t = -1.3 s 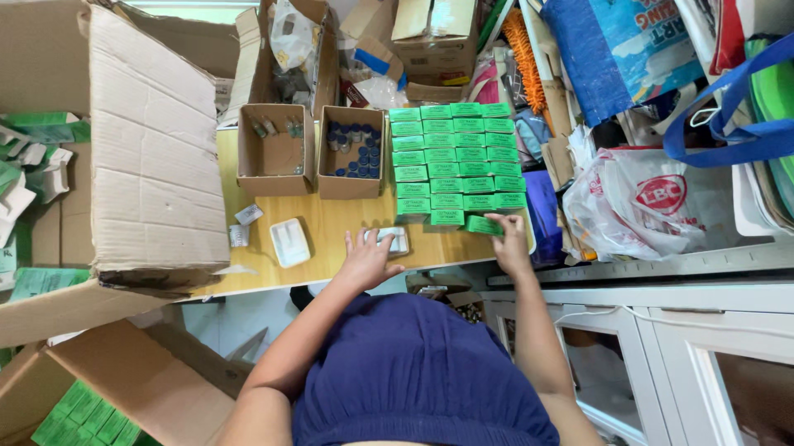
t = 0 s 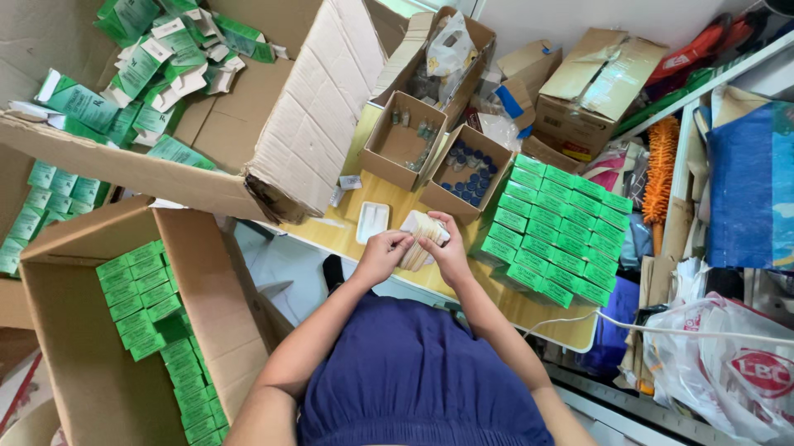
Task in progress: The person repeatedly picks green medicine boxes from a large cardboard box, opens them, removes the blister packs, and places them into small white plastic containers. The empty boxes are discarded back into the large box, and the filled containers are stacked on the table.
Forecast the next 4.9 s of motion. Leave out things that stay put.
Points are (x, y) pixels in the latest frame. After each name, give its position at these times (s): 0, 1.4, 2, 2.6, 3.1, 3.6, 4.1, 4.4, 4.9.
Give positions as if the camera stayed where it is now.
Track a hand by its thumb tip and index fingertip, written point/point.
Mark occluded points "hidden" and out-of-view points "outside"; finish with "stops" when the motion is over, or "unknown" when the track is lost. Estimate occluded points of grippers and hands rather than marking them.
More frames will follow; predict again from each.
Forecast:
stack of white plastic trays: (422, 238) (434, 253) stops
white plastic tray: hidden (349, 209) (355, 206) (350, 200) (371, 189) (361, 218) (350, 216) (365, 204) (399, 190)
small glass ampoule: hidden hidden hidden hidden (378, 184) (367, 225) (356, 224) (371, 212) (402, 203)
blue-capped vial: hidden hidden hidden hidden hidden hidden (453, 178) (438, 167) (399, 189)
left hand: (412, 240)/(412, 238) (334, 207)/(346, 192) (342, 197)/(358, 189) (335, 192)/(360, 191) (356, 183)/(383, 180) (347, 213)/(364, 202) (328, 206)/(357, 202) (343, 194)/(369, 190) (376, 177)/(405, 180)
right hand: (419, 240)/(429, 216) (385, 226)/(391, 212) (374, 185)/(361, 171) (401, 116)/(404, 113) (395, 167)/(393, 162) (449, 151)/(446, 143) (460, 188)/(460, 180) (447, 177)/(451, 173) (401, 185)/(408, 176)

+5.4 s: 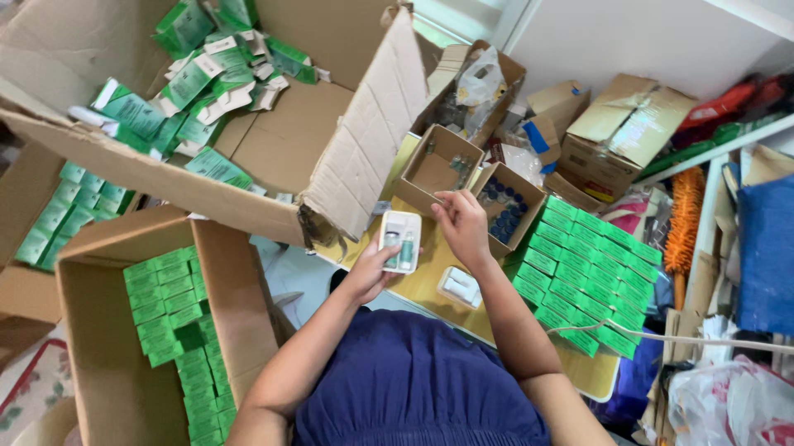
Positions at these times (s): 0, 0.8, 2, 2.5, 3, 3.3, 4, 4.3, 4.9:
green medicine box: (130, 111) (130, 111) (130, 111) (215, 32) (374, 106) (498, 235) (548, 246) (527, 242) (469, 232)
white plastic tray: (399, 242) (363, 263) (436, 109) (440, 123) (455, 168) (517, 230) (535, 250) (530, 253) (497, 273)
small glass ampoule: (407, 249) (372, 269) hidden hidden hidden hidden hidden hidden hidden
blue-capped vial: (391, 245) (357, 272) (428, 128) (431, 141) (450, 191) hidden hidden hidden hidden
small white packet: (381, 207) (397, 210) (432, 108) (436, 124) (454, 172) hidden hidden hidden (496, 274)
left hand: (399, 246)/(404, 223) (357, 266)/(360, 247) (171, 73)/(163, 69) (220, 62)/(212, 21) (373, 153)/(378, 81) (489, 234)/(497, 189) (498, 244)/(511, 231) (487, 244)/(499, 226) (482, 240)/(443, 193)
right hand: (434, 209)/(436, 198) (395, 220)/(402, 204) (444, 106)/(441, 96) (446, 121)/(443, 111) (466, 168)/(456, 139) (534, 220)/(513, 198) (554, 249)/(532, 232) (547, 253)/(528, 238) (503, 268)/(504, 244)

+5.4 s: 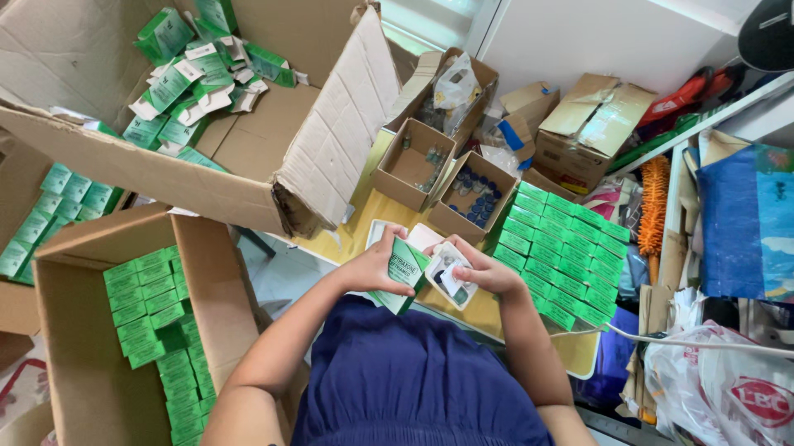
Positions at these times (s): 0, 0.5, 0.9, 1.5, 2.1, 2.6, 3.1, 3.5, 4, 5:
green medicine box: (401, 273) (389, 261) (394, 249) (409, 254) (415, 258) (418, 250) (419, 257) (416, 288) (409, 287) (588, 347)
white plastic tray: (450, 274) (430, 287) (443, 256) (434, 226) (436, 235) hidden hidden hidden hidden hidden
blue-capped vial: (455, 292) (422, 292) (437, 269) (418, 237) hidden hidden hidden hidden hidden hidden
small white packet: (449, 273) (432, 289) (443, 258) (431, 227) (426, 235) hidden hidden hidden hidden hidden
left hand: (411, 295)/(405, 231) (404, 262)/(374, 226) (409, 264)/(382, 224) (422, 268)/(399, 217) (425, 274)/(404, 215) (429, 269)/(406, 211) (439, 276)/(403, 222) (429, 271)/(406, 252) (430, 294)/(392, 243) (486, 341)/(492, 314)
right hand: (454, 271)/(436, 253) (431, 286)/(419, 269) (444, 253)/(435, 234) (435, 226)/(449, 217) (429, 239)/(452, 224) (422, 245)/(440, 222) (447, 236)/(439, 232) (440, 246)/(438, 245) (419, 280)/(409, 266) (591, 361)/(599, 339)

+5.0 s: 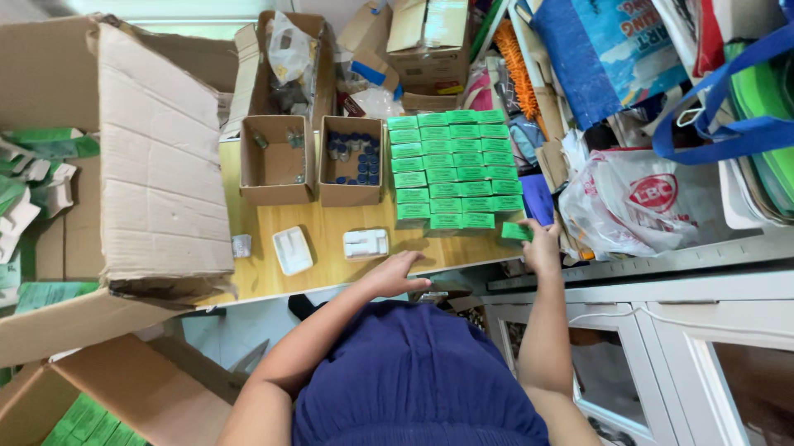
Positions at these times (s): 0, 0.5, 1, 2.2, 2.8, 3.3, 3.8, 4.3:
stack of white plastic trays: (366, 244) (367, 245) (337, 249) (308, 227) (285, 225) (346, 243) stops
white plastic tray: (293, 250) (293, 250) (285, 245) hidden hidden (282, 250) (285, 233) (287, 220)
left hand: (427, 283)/(422, 255) (355, 260)/(346, 246) (307, 264)/(300, 262) (283, 248)/(285, 247) (261, 245)/(262, 241) (214, 229)/(225, 226) (225, 243)/(223, 230) (227, 226)/(239, 215)
right hand: (522, 243)/(519, 221) (459, 222)/(450, 201) (339, 262)/(325, 246) (295, 244)/(299, 207) (265, 243)/(267, 202) (277, 233)/(272, 212) (287, 204)/(274, 212) (265, 168)/(267, 165)

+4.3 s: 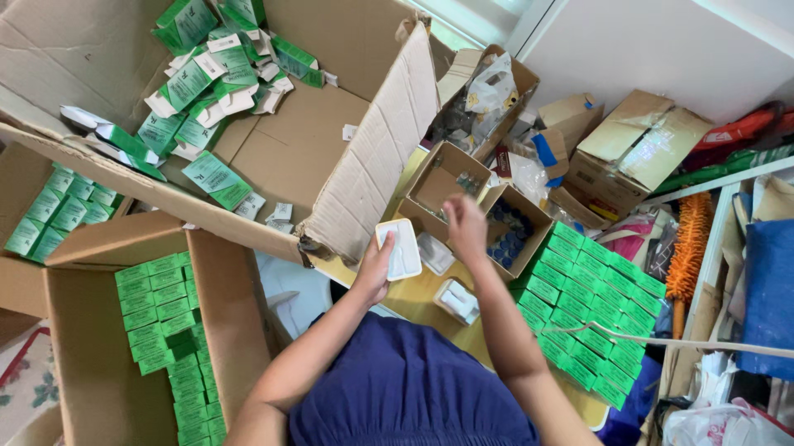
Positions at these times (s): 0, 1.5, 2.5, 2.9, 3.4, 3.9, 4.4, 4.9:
white plastic tray: (398, 249) (418, 289) (435, 275) (465, 301) (440, 303) (347, 311) (364, 297) (391, 284)
small glass ampoule: hidden (426, 298) (443, 282) (472, 314) (448, 312) (357, 316) (372, 303) (399, 290)
blue-capped vial: hidden hidden (495, 259) (465, 317) (431, 310) (342, 322) (357, 306) (384, 294)
small white packet: hidden hidden hidden hidden hidden hidden (384, 247) (417, 278)
left hand: (388, 233)/(398, 226) (430, 299)/(425, 270) (420, 253)/(440, 252) (443, 269)/(477, 280) (443, 308)/(444, 277) (352, 320)/(344, 289) (368, 301)/(364, 275) (371, 273)/(388, 262)
right hand: (448, 205)/(449, 202) (469, 256)/(469, 242) (514, 263)/(513, 250) (479, 316)/(476, 309) (474, 263)/(473, 259) (366, 242)/(367, 227) (385, 245)/(388, 238) (421, 274)/(422, 260)

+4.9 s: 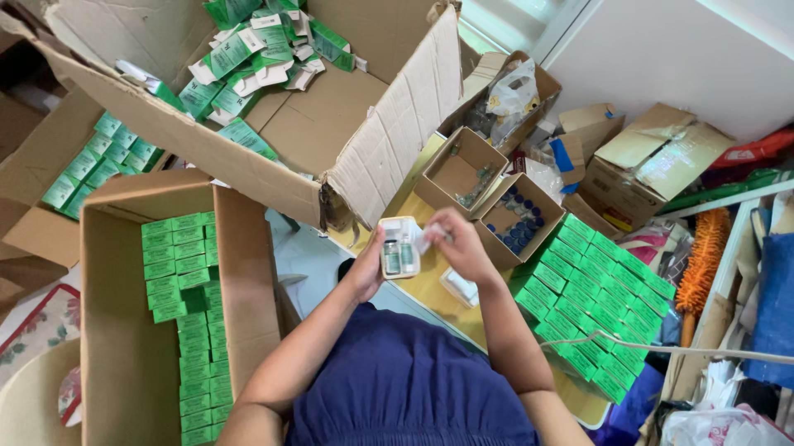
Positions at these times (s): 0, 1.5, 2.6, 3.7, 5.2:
green medicine box: hidden (265, 42) (452, 227) (451, 305) (450, 204)
white plastic tray: (399, 247) (493, 169) (490, 245) (519, 294) (492, 244)
blue-capped vial: (392, 255) (482, 172) (476, 253) (513, 304) (482, 249)
small white packet: (426, 238) (499, 174) (497, 251) (529, 294) (499, 248)
left hand: (382, 233)/(399, 227) (264, 70)/(251, 27) (449, 224)/(431, 183) (462, 285)/(468, 236) (455, 230)/(437, 179)
right hand: (429, 235)/(432, 222) (503, 168)/(500, 160) (507, 240)/(498, 214) (537, 290)/(513, 273) (505, 238)/(495, 222)

